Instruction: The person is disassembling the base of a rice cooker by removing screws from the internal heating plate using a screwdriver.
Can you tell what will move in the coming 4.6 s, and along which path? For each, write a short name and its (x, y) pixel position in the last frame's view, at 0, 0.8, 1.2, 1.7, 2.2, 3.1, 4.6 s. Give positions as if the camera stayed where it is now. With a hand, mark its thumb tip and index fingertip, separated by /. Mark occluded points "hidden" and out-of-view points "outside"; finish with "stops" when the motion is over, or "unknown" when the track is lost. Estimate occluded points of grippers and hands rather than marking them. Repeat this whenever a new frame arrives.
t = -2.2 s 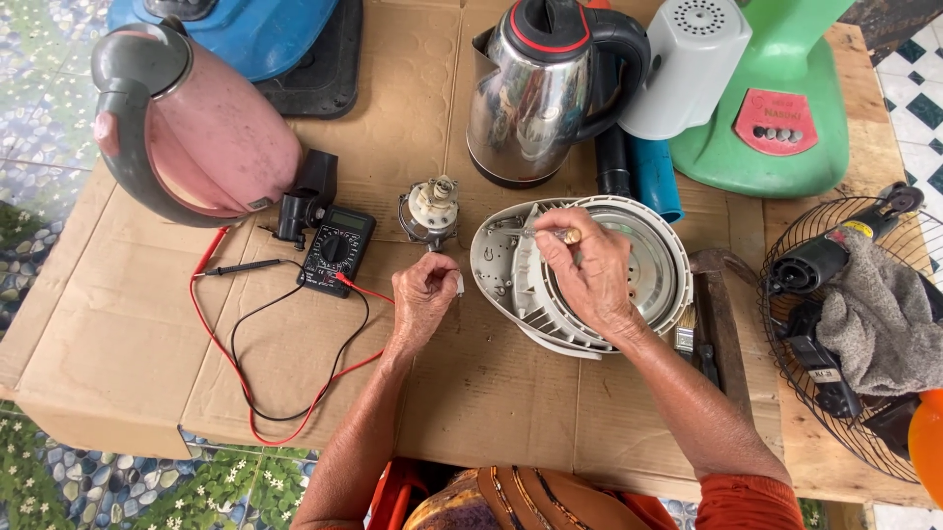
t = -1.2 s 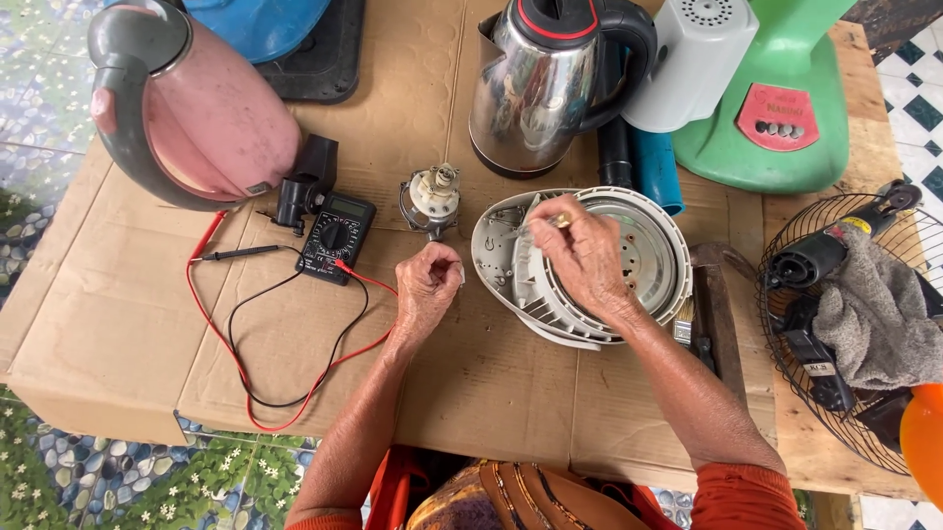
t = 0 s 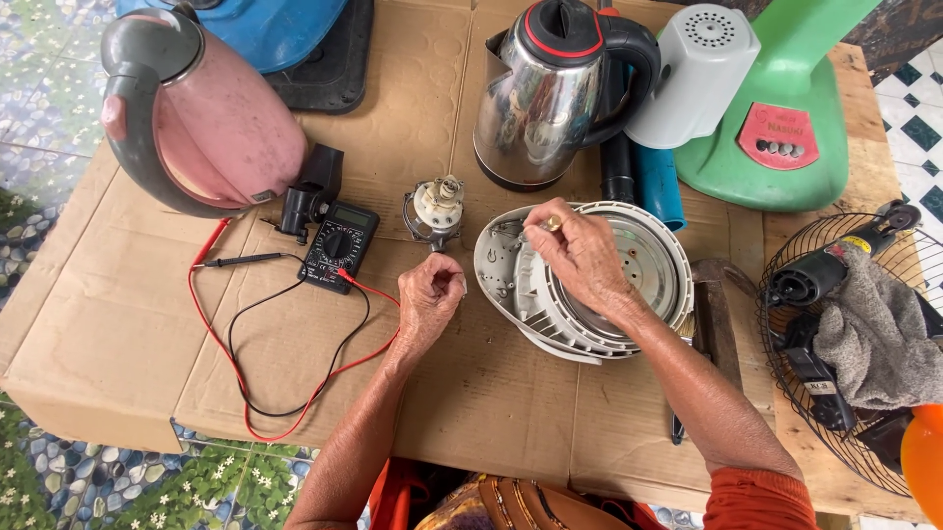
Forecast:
clear tester screwdriver: (541, 225) (557, 204) (550, 213) (566, 202) (563, 206) (565, 207) (544, 216)
right hand: (529, 230)/(528, 226) (553, 189)/(552, 196) (539, 206)/(539, 199) (553, 197)/(552, 193) (550, 201)/(551, 200) (551, 203)/(553, 202) (538, 212)/(551, 214)

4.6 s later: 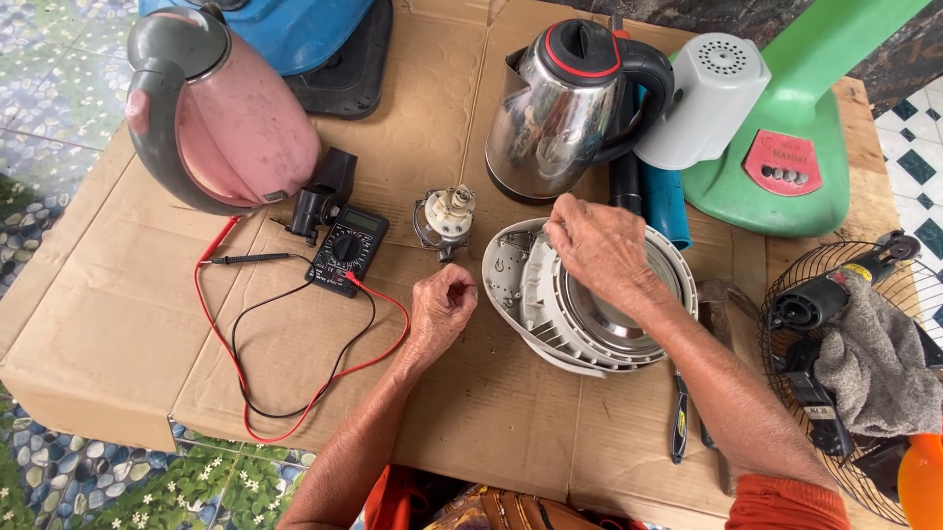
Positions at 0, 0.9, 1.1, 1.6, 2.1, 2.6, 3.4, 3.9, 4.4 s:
clear tester screwdriver: (554, 228) (565, 222) (570, 218) (570, 216) (589, 242) (567, 376) (604, 406) stops
left hand: (471, 287)/(469, 289) (471, 288)/(470, 289) (469, 288)/(468, 289) (470, 289)/(469, 288) (468, 286)/(468, 287) (465, 285)/(467, 288) (463, 288)/(469, 273) stops
right hand: (548, 224)/(561, 226) (549, 219)/(564, 220) (562, 210)/(577, 217) (558, 214)/(571, 218) (594, 236)/(592, 240) (574, 404)/(577, 390) outside/(661, 519) unknown

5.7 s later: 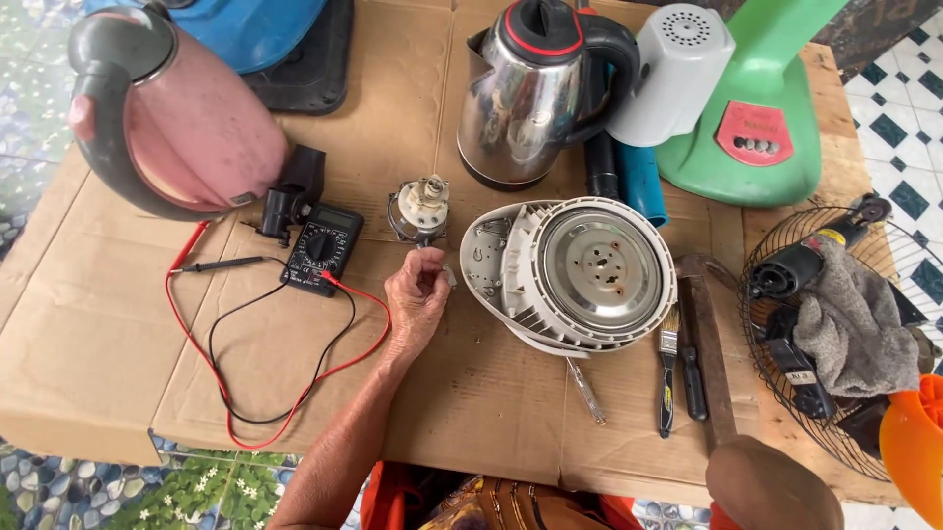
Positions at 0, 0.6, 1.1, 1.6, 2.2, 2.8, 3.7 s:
white appliance base with metal heating plate: (572, 275) (567, 276) (558, 266) (552, 260) (622, 298) (631, 301) (631, 301)
small white plastic piece: (449, 277) (462, 295) (445, 287) (442, 303) (507, 298) (532, 269) (548, 256)
left hand: (441, 275)/(441, 258) (454, 292)/(467, 249) (438, 285)/(448, 252) (436, 299)/(437, 266) (505, 292)/(513, 260) (528, 265)/(534, 251) (550, 243)/(546, 244)

